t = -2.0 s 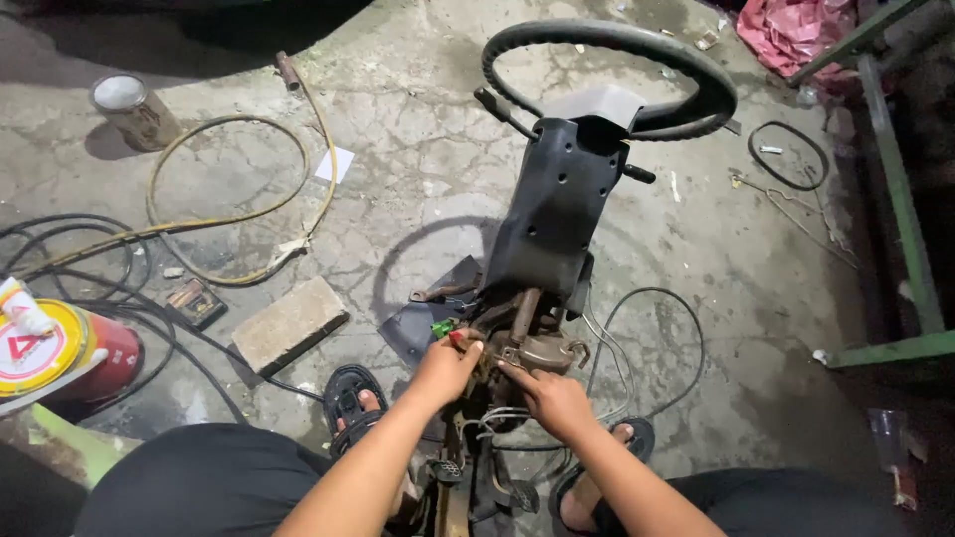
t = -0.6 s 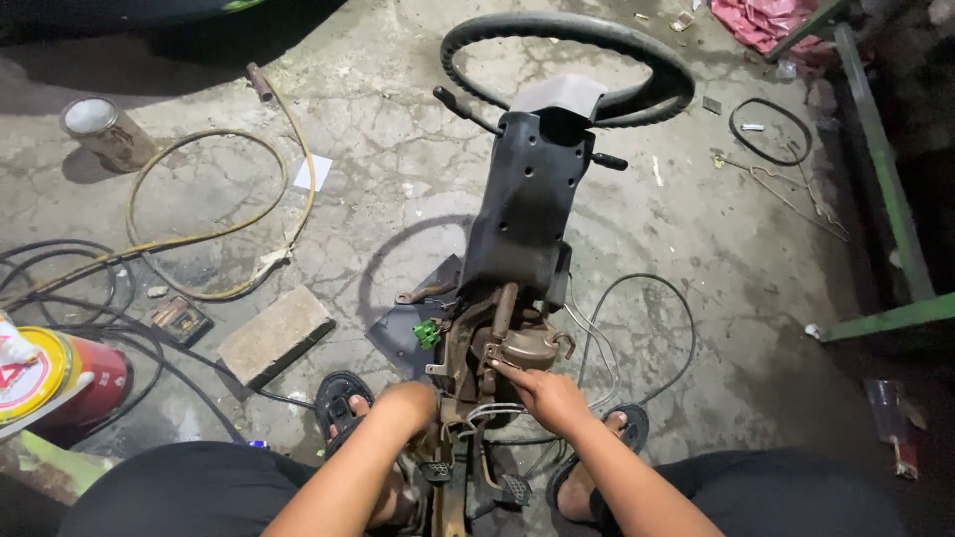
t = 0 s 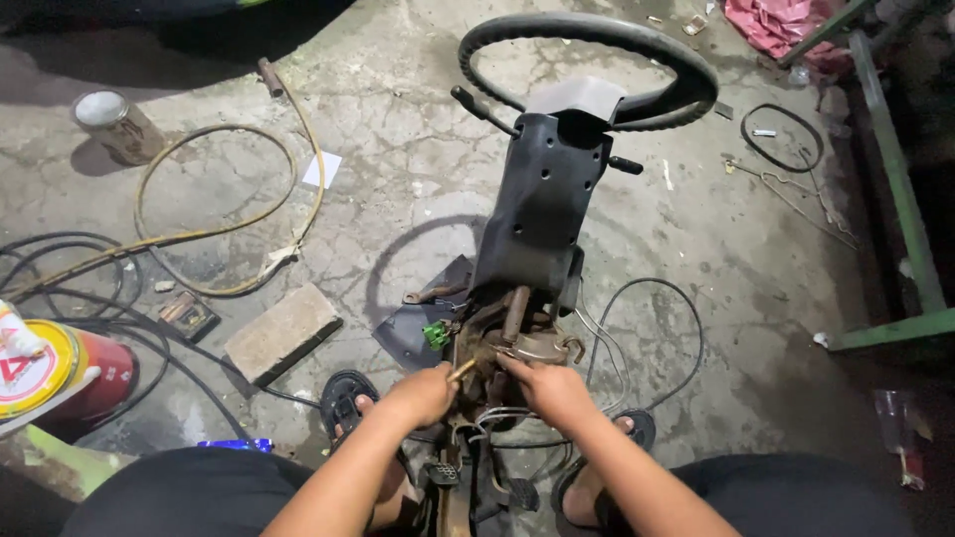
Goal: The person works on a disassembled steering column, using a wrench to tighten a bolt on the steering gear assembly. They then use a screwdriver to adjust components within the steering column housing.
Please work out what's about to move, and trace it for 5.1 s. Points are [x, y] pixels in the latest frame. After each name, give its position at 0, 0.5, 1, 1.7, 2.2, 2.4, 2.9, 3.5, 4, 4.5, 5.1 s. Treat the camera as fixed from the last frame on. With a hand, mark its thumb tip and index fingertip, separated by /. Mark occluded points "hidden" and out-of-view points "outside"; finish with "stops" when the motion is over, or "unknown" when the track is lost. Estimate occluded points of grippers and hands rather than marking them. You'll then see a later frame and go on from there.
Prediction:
small yellow-handled wire brush: [463, 370] [452, 356] [457, 339] [472, 370] [454, 369] [452, 372] [454, 376] [457, 374] [462, 370] [460, 373] [466, 363]
folded piece of brown sandpaper: [504, 359] [494, 359] [499, 360] [536, 342] [489, 342] [498, 360] [488, 343] [491, 345] stops
left hand: [455, 389]/[449, 378] [442, 371]/[430, 371] [450, 356]/[438, 356] [442, 391]/[448, 384] [427, 384]/[424, 378] [428, 383]/[426, 383] [434, 383]/[431, 384] [435, 383]/[430, 385] [445, 379]/[436, 382] [443, 381]/[434, 383] [449, 384]/[445, 379]
right hand: [524, 378]/[502, 359] [518, 384]/[493, 359] [514, 386]/[490, 367] [548, 372]/[535, 341] [506, 370]/[484, 348] [521, 381]/[493, 365] [511, 372]/[485, 344] [506, 365]/[487, 344] [510, 366]/[493, 347] [502, 361]/[485, 342] [512, 368]/[493, 340]

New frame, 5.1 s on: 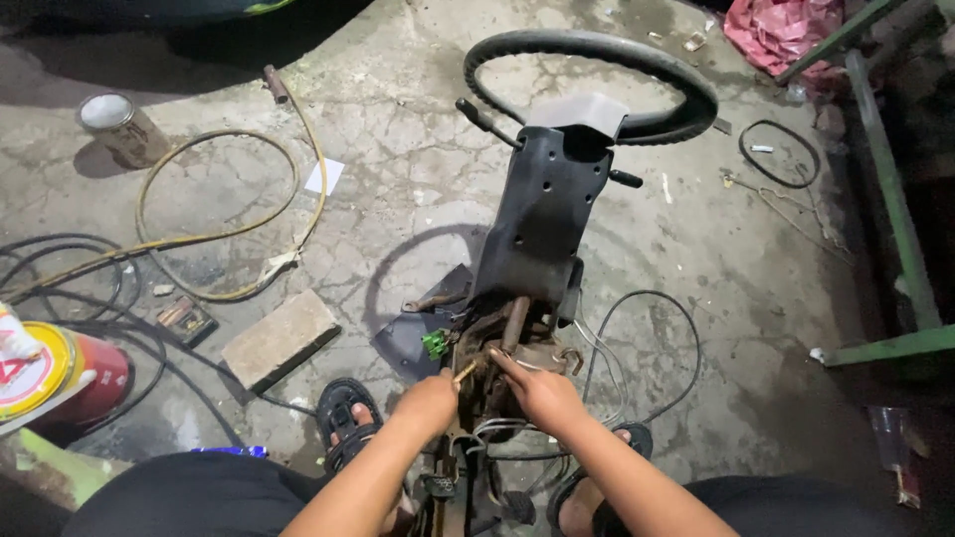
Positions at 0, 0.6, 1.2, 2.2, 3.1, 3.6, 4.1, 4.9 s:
folded piece of brown sandpaper: [497, 355] [514, 369] [481, 390] [500, 368] [505, 362] [490, 361] [487, 356] [490, 350]
left hand: [448, 392]/[444, 387] [466, 394]/[461, 403] [462, 400]/[461, 401] [461, 393]/[456, 400] stops
right hand: [512, 378]/[493, 349] [511, 371]/[500, 361] [483, 403]/[475, 387] [510, 389]/[507, 374] [537, 386]/[504, 361] [506, 379]/[483, 356] [503, 378]/[481, 353] [506, 377]/[490, 345]

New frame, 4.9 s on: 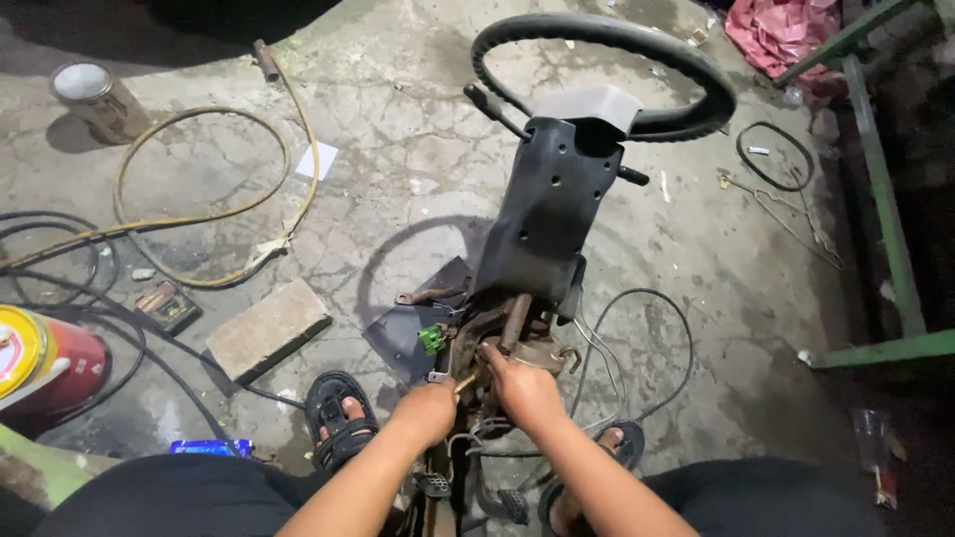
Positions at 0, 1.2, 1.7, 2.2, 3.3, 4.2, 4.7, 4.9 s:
small yellow-handled wire brush: [464, 385] [466, 384] [465, 387] [464, 386] [470, 364] [467, 367] [469, 372] [459, 378]
folded piece of brown sandpaper: [488, 349] [497, 358] [517, 304] [494, 345] [517, 307] [522, 328] [506, 307] [496, 312]
left hand: [450, 398]/[448, 398] [442, 407]/[454, 399] [444, 409]/[450, 401] [445, 405]/[449, 398] [468, 380]/[460, 386] [464, 383]/[456, 387] [461, 389]/[457, 390] [450, 390]/[449, 391]
right hand: [503, 377]/[488, 344] [522, 380]/[495, 352] [542, 325]/[515, 299] [522, 360]/[491, 345] [520, 337]/[512, 304] [519, 359]/[521, 324] [511, 333]/[501, 303] [501, 330]/[499, 318]

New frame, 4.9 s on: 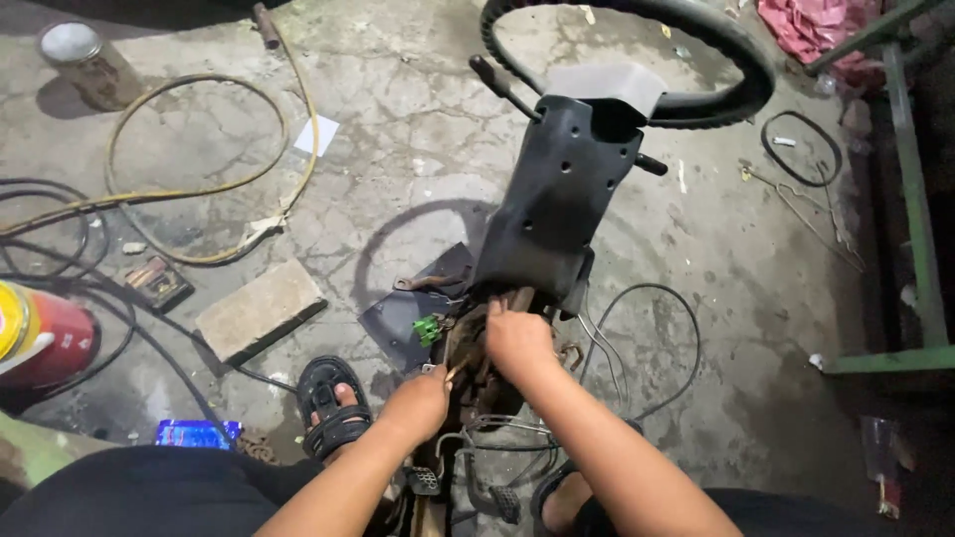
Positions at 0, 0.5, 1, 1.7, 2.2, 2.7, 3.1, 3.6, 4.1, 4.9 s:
small yellow-handled wire brush: [454, 371] [454, 370] [481, 362] [530, 356] [534, 352] [534, 350] [539, 349] [558, 342] stops
folded piece of brown sandpaper: [495, 304] [486, 309] [563, 360] [557, 356] [551, 365] [583, 351] [583, 346] [583, 355] [586, 358] [583, 349]
left hand: [443, 384]/[443, 384] [433, 389]/[440, 385] [467, 376]/[463, 380] [499, 387]/[528, 353] [495, 389]/[532, 350] [486, 393]/[531, 347] [497, 387]/[536, 349] [539, 372]/[557, 339] [538, 372]/[559, 343] [539, 376]/[559, 349]
right hand: [500, 324]/[499, 310] [493, 333]/[489, 314] [562, 379]/[556, 353] [559, 380]/[548, 352] [548, 385]/[543, 362] [584, 362]/[578, 344] [582, 355]/[580, 339] [581, 367]/[575, 361] [587, 364]/[581, 357] [585, 357]/[577, 351]

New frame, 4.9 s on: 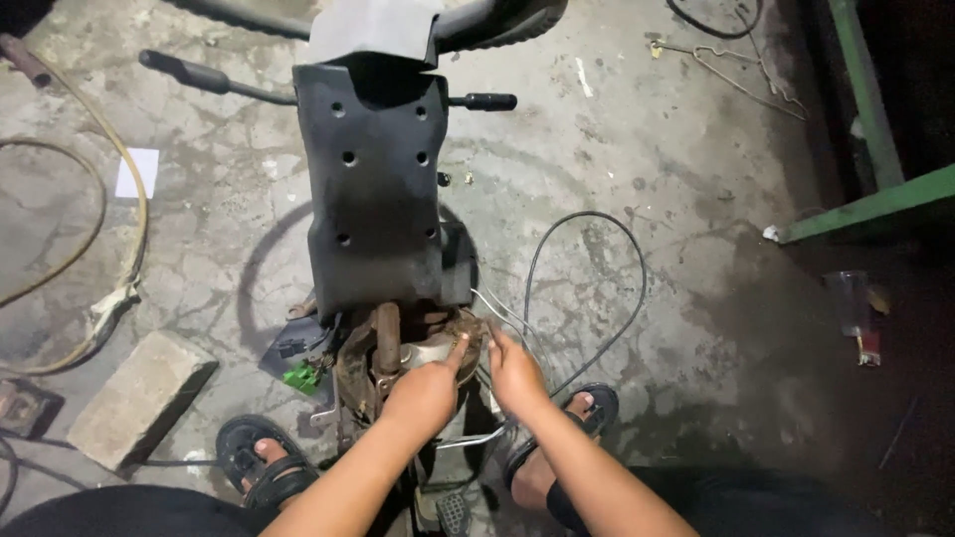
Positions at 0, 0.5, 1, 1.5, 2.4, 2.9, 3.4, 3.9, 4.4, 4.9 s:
small yellow-handled wire brush: [464, 342] [473, 334] [464, 332] [454, 353] [453, 360] hidden hidden hidden hidden [427, 369]
folded piece of brown sandpaper: [494, 331] [499, 331] [496, 337] [497, 328] [485, 330] [458, 319] [427, 321] [420, 320] [422, 323] [483, 340]
left hand: [445, 383]/[464, 342] [449, 374]/[471, 333] [436, 370]/[458, 336] [418, 400]/[454, 347] [426, 394]/[445, 361] [411, 390]/[418, 380] [389, 412]/[385, 418] [390, 407]/[392, 390] [395, 419]/[382, 430] [412, 418]/[421, 371]
right hand: [494, 343]/[490, 334] [495, 342]/[498, 340] [497, 351]/[496, 344] [499, 341]/[492, 320] [482, 345]/[480, 332] [442, 339]/[458, 316] [399, 337]/[412, 323] [400, 341]/[411, 318] [395, 350]/[401, 333] [501, 360]/[494, 341]

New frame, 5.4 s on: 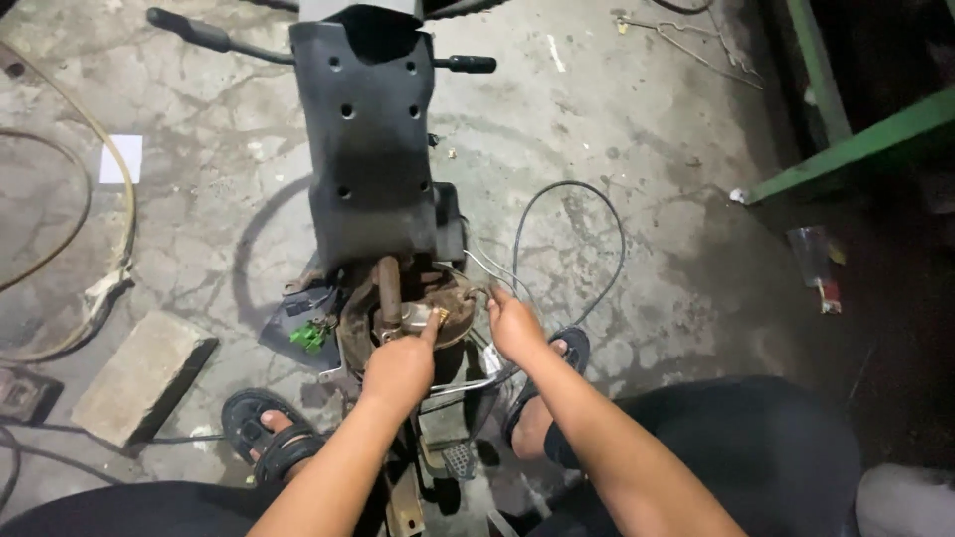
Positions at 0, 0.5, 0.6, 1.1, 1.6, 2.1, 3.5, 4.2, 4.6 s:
small yellow-handled wire brush: [440, 316] [443, 314] [442, 311] [443, 313] [445, 328] hidden [424, 315] stops
folded piece of brown sandpaper: [494, 291] [480, 279] [481, 281] [484, 266] [493, 252] [455, 250] [453, 307] [451, 294] [451, 291]
left hand: [419, 357]/[434, 317] [422, 350]/[438, 315] [421, 349]/[439, 313] [422, 345]/[437, 318] [408, 370]/[438, 321] [415, 378]/[409, 388] [380, 367]/[424, 310] [395, 350]/[413, 321] [392, 353]/[411, 317]
right hand: [491, 300]/[490, 291] [481, 287]/[476, 276] [481, 293]/[478, 280] [492, 280]/[493, 279] [504, 266]/[486, 236] [470, 264]/[445, 232] [458, 329]/[449, 323] [459, 312]/[447, 295] [453, 309]/[449, 304]

